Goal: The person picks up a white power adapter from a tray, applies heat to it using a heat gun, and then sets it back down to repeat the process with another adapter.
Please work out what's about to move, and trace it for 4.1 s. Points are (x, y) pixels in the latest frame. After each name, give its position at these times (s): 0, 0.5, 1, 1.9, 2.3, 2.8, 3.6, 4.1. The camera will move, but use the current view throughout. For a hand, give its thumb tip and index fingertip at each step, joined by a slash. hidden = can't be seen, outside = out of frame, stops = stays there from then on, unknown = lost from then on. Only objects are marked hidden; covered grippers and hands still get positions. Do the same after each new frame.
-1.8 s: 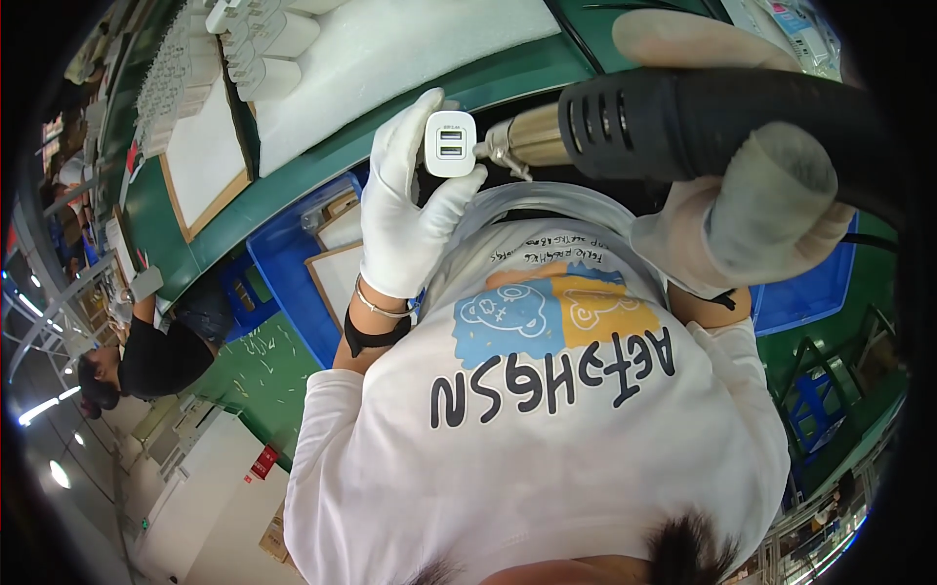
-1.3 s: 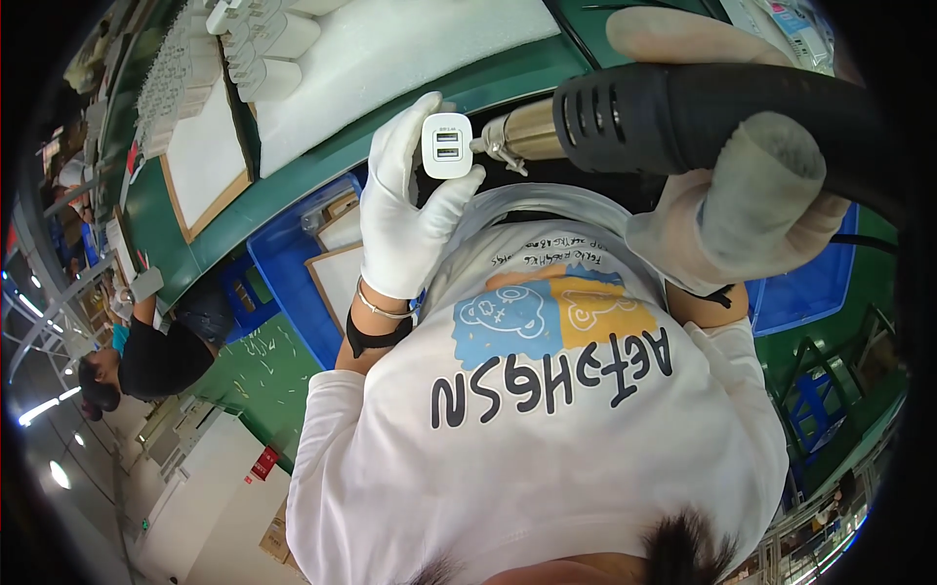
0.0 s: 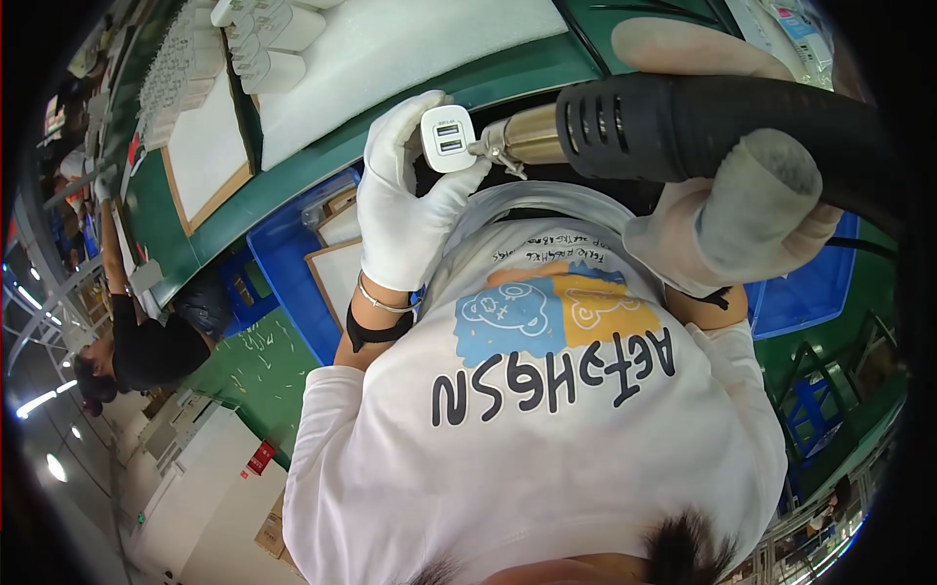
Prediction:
black heat gun with metal nozzle: (657, 127) (658, 99) (632, 134) (749, 106) (737, 100) (683, 73) (688, 70) (654, 63)
white USB power adapter: (448, 137) (425, 133) (415, 134) (405, 128) (431, 125) (430, 140) (378, 125) (343, 133)
left hand: (482, 170)/(434, 99) (465, 165)/(412, 94) (459, 162)/(401, 98) (416, 148)/(421, 97) (409, 153)/(435, 99) (470, 179)/(415, 102) (312, 133)/(400, 94) (359, 147)/(325, 109)
right hand: (760, 96)/(661, 80) (651, 56)/(600, 81) (733, 31)/(676, 19) unknown

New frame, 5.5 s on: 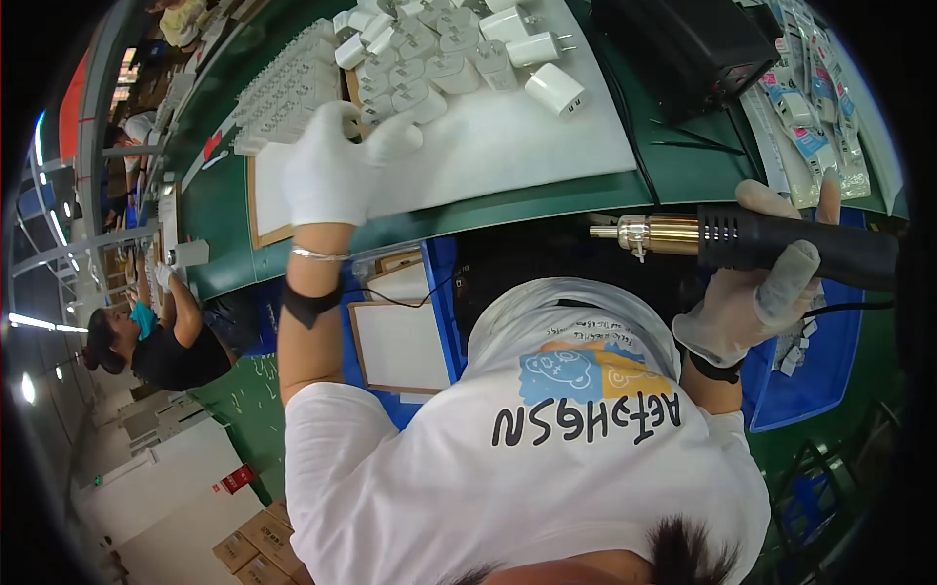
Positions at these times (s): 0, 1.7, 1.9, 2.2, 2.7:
black heat gun with metal nozzle: (744, 238) (727, 284) (727, 273) (720, 263) (715, 266)
left hand: (405, 126)/(355, 111) (568, 272)/(551, 211) unknown
right hand: (813, 250)/(821, 181) (806, 318)/(723, 197) (809, 306)/(729, 193) (773, 287)/(705, 189) (767, 276)/(720, 198)

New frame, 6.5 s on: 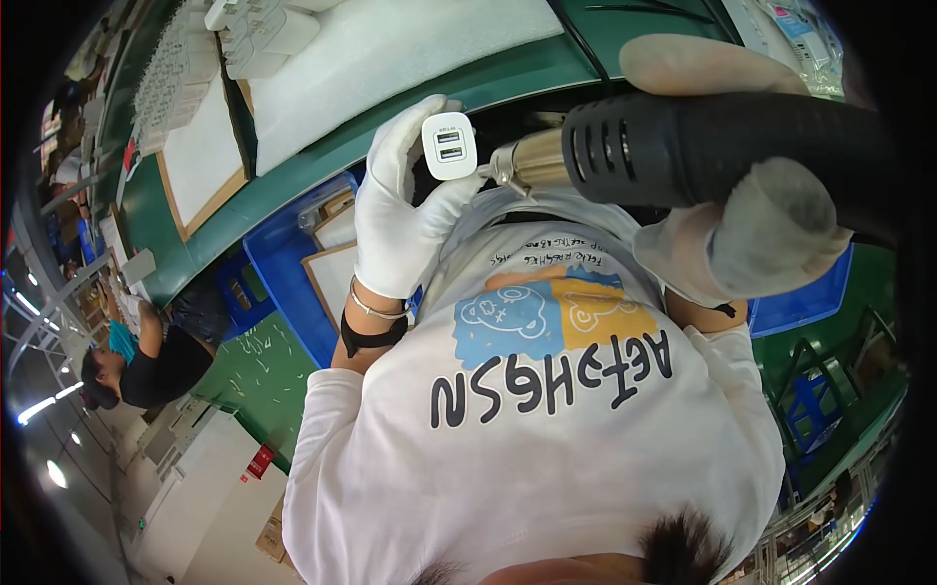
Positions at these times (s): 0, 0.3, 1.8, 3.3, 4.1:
black heat gun with metal nozzle: hidden (650, 131) (725, 132) (695, 157) (673, 155)
white USB power adapter: (449, 146) (445, 145) (377, 138) (433, 119) (423, 130)
left hand: (482, 185)/(437, 104) (479, 182)/(432, 106) (401, 158)/(354, 109) (468, 166)/(356, 59) (466, 165)/(353, 66)

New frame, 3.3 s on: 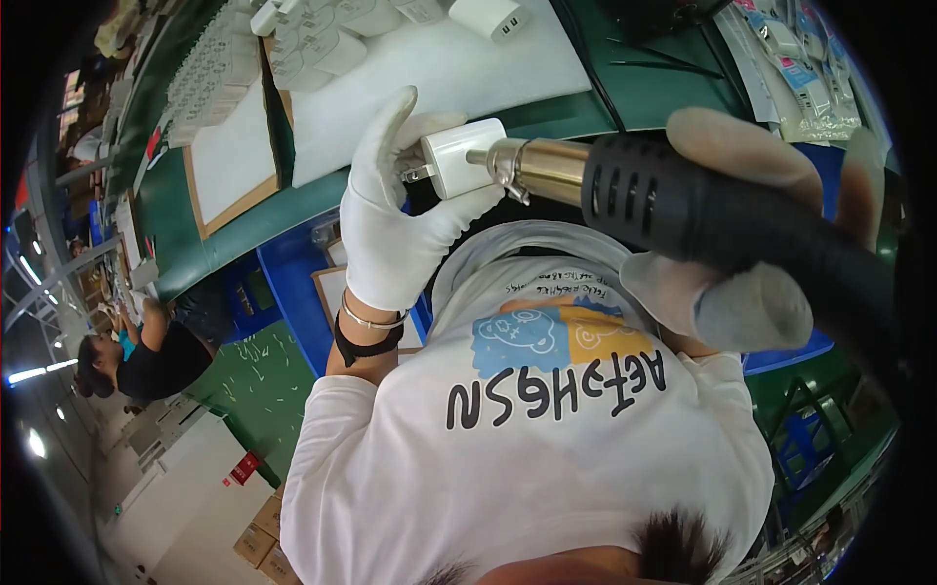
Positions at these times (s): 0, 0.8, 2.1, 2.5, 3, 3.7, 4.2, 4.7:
black heat gun with metal nozzle: (679, 203) (661, 202) (630, 219) (629, 215) (608, 237) (641, 234) (626, 165) (717, 155)
white USB power adapter: (466, 158) (456, 166) (444, 159) (439, 160) (438, 159) (430, 162) (421, 166) (174, 174)
left hand: (493, 201)/(402, 96) (491, 200)/(399, 102) (471, 193)/(384, 98) (471, 194)/(376, 101) (468, 195)/(361, 101) (468, 198)/(346, 106) (448, 196)/(342, 117) (187, 170)/(167, 161)
right hand: (759, 275)/(788, 184) (785, 261)/(776, 146) (732, 320)/(766, 131) (688, 276)/(747, 160) (677, 363)/(798, 179) (704, 263)/(724, 159) (764, 251)/(762, 106) (794, 202)/(808, 121)

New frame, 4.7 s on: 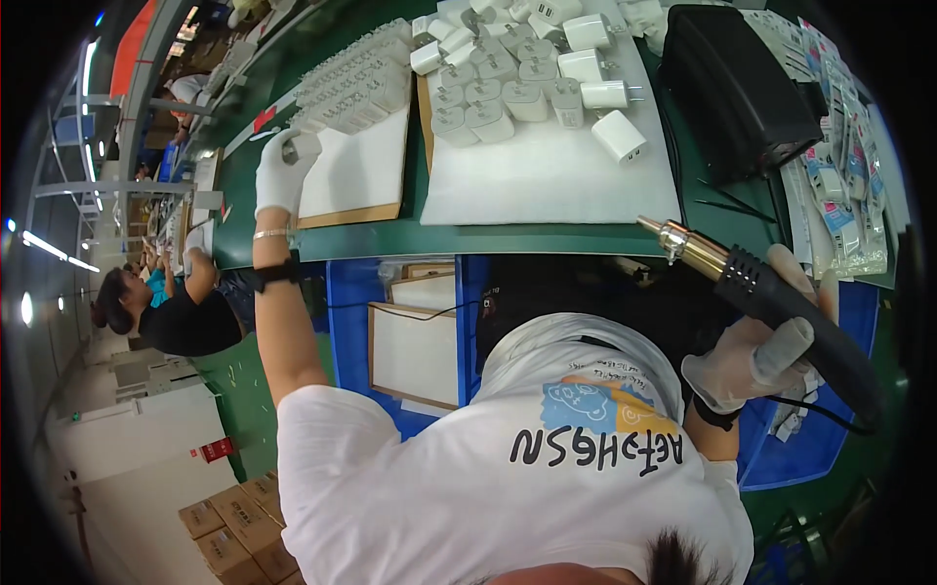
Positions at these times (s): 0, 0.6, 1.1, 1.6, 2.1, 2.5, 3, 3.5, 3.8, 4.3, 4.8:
black heat gun with metal nozzle: (761, 290) (784, 308) (783, 323) (777, 304) (792, 312) (754, 345) (743, 329) (730, 328) (738, 328) (760, 319) (753, 303)
white USB power adapter: (490, 121) (490, 121) (497, 140) (504, 158) (586, 263) (591, 272) (588, 268) (586, 267) (583, 270) (568, 263) (582, 268)
left hand: (312, 151)/(296, 132) (337, 105)/(326, 79) (509, 166)/(498, 137) (521, 176)/(496, 132) (595, 300)/(588, 230) (596, 305)/(592, 243) (599, 301)/(590, 242) (599, 302)/(587, 240) (595, 300)/(591, 238) (598, 293)/(580, 232) (592, 304)/(587, 233)
right hand: (805, 327)/(832, 268) (826, 346)/(848, 288) (823, 362)/(849, 298) (822, 348)/(845, 279) (815, 355)/(847, 269) (724, 380)/(789, 275) (788, 396)/(763, 276) (789, 387)/(762, 265) (793, 383)/(786, 272) (808, 376)/(784, 278) (827, 388)/(769, 281)

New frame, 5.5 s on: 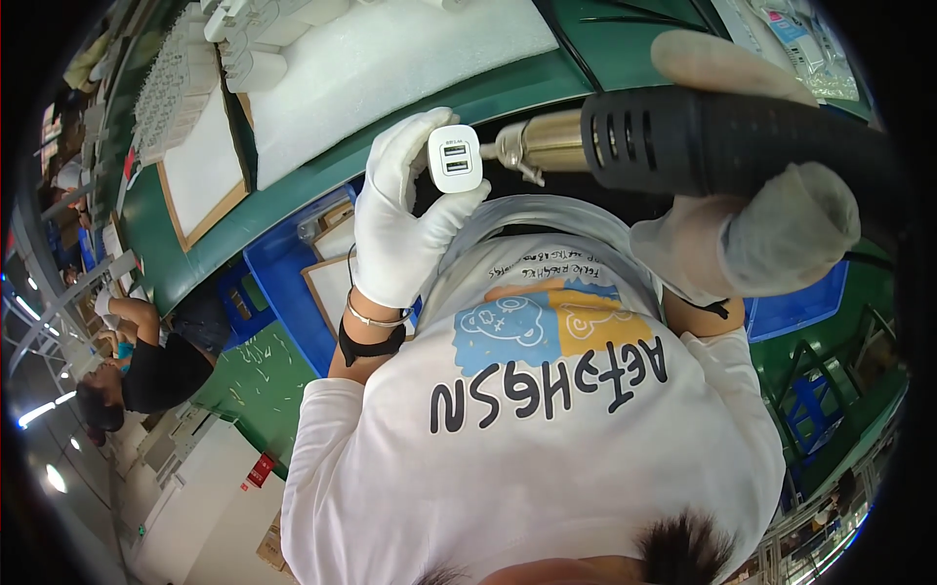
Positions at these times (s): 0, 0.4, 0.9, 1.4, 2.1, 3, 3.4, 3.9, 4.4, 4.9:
black heat gun with metal nozzle: (681, 140) (672, 141) (671, 126) (660, 145) (664, 162) (654, 161) (685, 157) (662, 172) (657, 159) (745, 165)
white USB power adapter: (455, 158) (452, 158) (451, 159) (451, 159) (448, 161) (450, 161) (441, 158) (442, 158) (445, 158) (415, 146)
left hand: (484, 195)/(439, 115) (483, 196)/(437, 118) (481, 197)/(437, 119) (484, 192)/(437, 127) (487, 191)/(432, 130) (490, 188)/(432, 132) (485, 189)/(425, 128) (484, 188)/(424, 125) (486, 186)/(432, 126) (350, 143)/(448, 112)
right hand: (841, 263)/(706, 76) (816, 233)/(691, 69) (743, 118)/(659, 39) (749, 192)/(648, 54) (833, 259)/(685, 82) (791, 289)/(655, 73) (832, 246)/(685, 80) (862, 292)/(689, 89) (823, 224)/(745, 47) unknown

